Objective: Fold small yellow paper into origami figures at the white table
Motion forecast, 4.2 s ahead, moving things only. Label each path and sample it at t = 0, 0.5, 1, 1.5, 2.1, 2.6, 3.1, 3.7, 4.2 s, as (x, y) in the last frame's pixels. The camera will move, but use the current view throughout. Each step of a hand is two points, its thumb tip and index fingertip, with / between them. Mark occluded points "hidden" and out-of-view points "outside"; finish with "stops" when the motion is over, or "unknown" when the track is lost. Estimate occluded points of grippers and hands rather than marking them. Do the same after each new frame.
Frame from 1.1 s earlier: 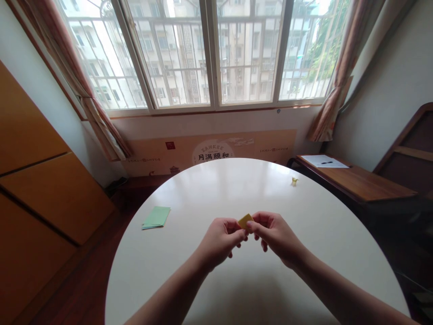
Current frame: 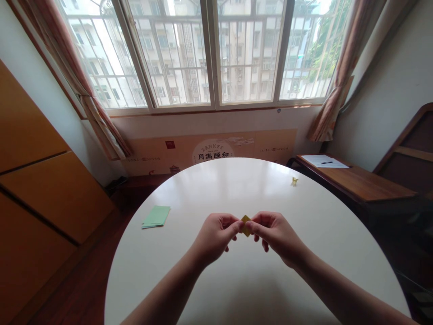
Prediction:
small folded yellow paper square: (246, 225) (248, 232) (249, 239) (253, 227) (250, 228) (249, 228) (250, 226) (252, 224) (245, 222)
left hand: (245, 223)/(245, 233) (247, 228)/(247, 238) (251, 231)/(247, 239) (241, 224)/(240, 229) (252, 236)/(248, 241) (249, 241)/(249, 241) (253, 239)/(250, 240) (247, 232)/(247, 230) (245, 222)/(241, 231)
right hand: (245, 223)/(247, 232) (246, 223)/(246, 229) (246, 228)/(251, 235) (252, 217)/(257, 226) (250, 219)/(254, 229) (250, 219)/(253, 229) (251, 217)/(255, 227) (252, 215)/(256, 225) (246, 220)/(245, 227)

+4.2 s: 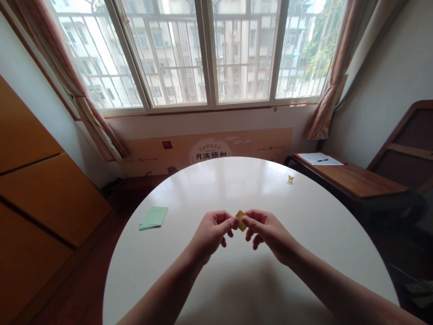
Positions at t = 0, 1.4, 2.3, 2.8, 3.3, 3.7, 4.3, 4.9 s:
left hand: (241, 219)/(238, 229) (236, 216)/(235, 227) (235, 222)/(238, 219) stops
right hand: (241, 218)/(241, 225) (236, 226)/(239, 232) (239, 224)/(239, 222) (242, 220)/(243, 214) (243, 222)/(243, 214) (243, 225)/(240, 222) (243, 225)/(245, 217) (241, 223)/(239, 214)

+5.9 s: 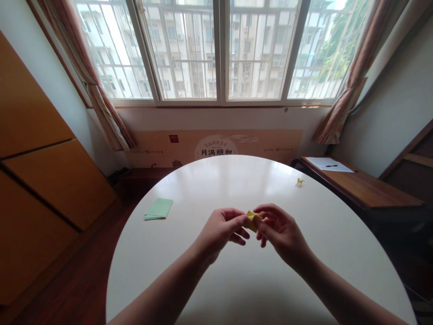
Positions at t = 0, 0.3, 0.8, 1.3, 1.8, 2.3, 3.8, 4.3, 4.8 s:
small folded yellow paper square: (252, 220) (253, 221) (252, 221) (250, 224) (249, 220) (249, 220) (247, 227) (246, 225) (250, 226)
right hand: (254, 221)/(255, 215) (253, 223)/(255, 222) (258, 220)/(253, 217) (253, 223)/(254, 223) (253, 224)/(252, 221) (252, 226)/(250, 224) (248, 229)/(245, 223) (252, 227)/(248, 222) (254, 227)/(252, 226)

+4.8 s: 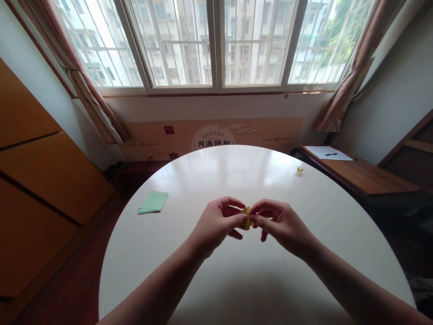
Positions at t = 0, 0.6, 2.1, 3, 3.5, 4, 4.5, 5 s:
small folded yellow paper square: (247, 218) (249, 211) (251, 209) (252, 209) (251, 210) (251, 210) (249, 208) (251, 219)
left hand: (252, 217)/(246, 211) (254, 219)/(250, 217) (259, 218)/(257, 223) (262, 218)/(257, 225) (260, 216)/(257, 223) (259, 216)/(256, 223) (259, 216)/(257, 224) (255, 216)/(251, 223)
right hand: (251, 219)/(249, 218) (254, 213)/(252, 211) (257, 212)/(258, 204) (257, 209)/(256, 198) (257, 210)/(257, 197) (256, 206)/(255, 188) (254, 209)/(261, 219) (253, 216)/(258, 225)

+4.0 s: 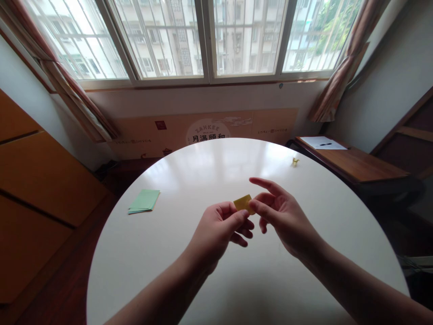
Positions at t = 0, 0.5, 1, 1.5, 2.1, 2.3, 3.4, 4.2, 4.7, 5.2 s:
small folded yellow paper square: (244, 205) (243, 204) (245, 215) (239, 206) (241, 212) (241, 213) (240, 215) (240, 219) (233, 210) (239, 214)
left hand: (253, 212)/(250, 219) (253, 211)/(252, 219) (249, 212)/(245, 219) (242, 207)/(235, 216) (239, 210)/(238, 218) (239, 210)/(238, 218) (240, 211)/(242, 219) (244, 215)/(243, 221) (237, 206)/(236, 211) (243, 210)/(237, 217)
right hand: (250, 201)/(248, 182) (248, 204)/(255, 215) (247, 211)/(253, 220) (239, 211)/(240, 221) (244, 207)/(242, 220) (243, 210)/(241, 221) (241, 215)/(242, 221) (247, 220)/(249, 225) (253, 217)/(254, 218) (246, 217)/(244, 219)

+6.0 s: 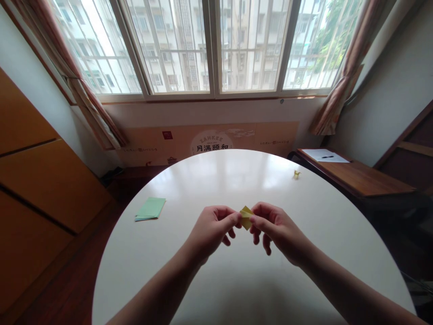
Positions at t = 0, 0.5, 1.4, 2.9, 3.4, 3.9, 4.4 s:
left hand: (244, 215)/(243, 225) (246, 220)/(245, 229) (243, 214)/(237, 218) (243, 214)/(236, 222) (245, 216)/(244, 221) stops
right hand: (248, 220)/(250, 224) (248, 218)/(250, 221) (243, 226)/(243, 225) (244, 219)/(240, 228) (244, 219)/(241, 229) (241, 219)/(245, 232) (243, 223)/(249, 234)

